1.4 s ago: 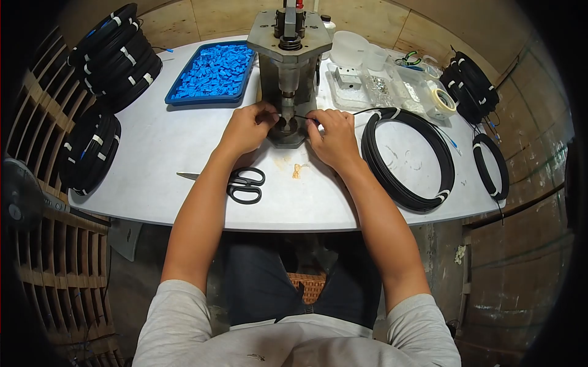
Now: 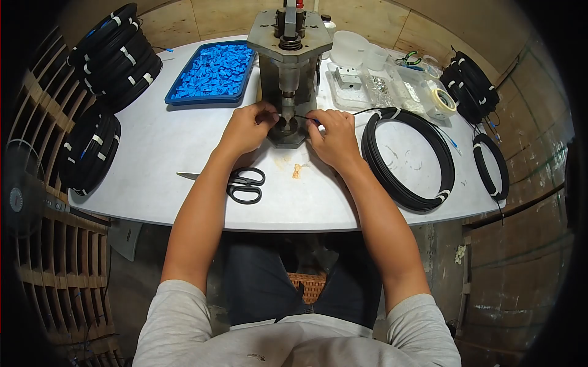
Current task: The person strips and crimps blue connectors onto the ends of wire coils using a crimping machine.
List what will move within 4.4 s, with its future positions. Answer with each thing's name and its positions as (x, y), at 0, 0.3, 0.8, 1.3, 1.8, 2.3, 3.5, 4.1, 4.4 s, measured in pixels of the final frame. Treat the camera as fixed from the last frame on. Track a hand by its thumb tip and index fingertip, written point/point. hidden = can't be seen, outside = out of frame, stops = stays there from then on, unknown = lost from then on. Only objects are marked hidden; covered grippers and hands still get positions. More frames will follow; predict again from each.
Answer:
black cable end with connector: (300, 117) (299, 116) (299, 116) (300, 116) (299, 116) (300, 116) (298, 114) (301, 123) (302, 129)
left hand: (273, 119)/(274, 115) (273, 119)/(274, 115) (274, 119)/(274, 115) (274, 119)/(274, 116) (274, 119)/(274, 115) (274, 118)/(273, 115) (274, 115)/(274, 113) (277, 126)/(276, 122) (279, 135)/(278, 129)
right hand: (310, 125)/(310, 119) (310, 125)/(309, 119) (310, 124)/(309, 120) (310, 124)/(310, 119) (307, 124)/(309, 119) (307, 123)/(309, 119) (308, 120)/(309, 117) (310, 127)/(313, 125) (312, 134)/(314, 132)

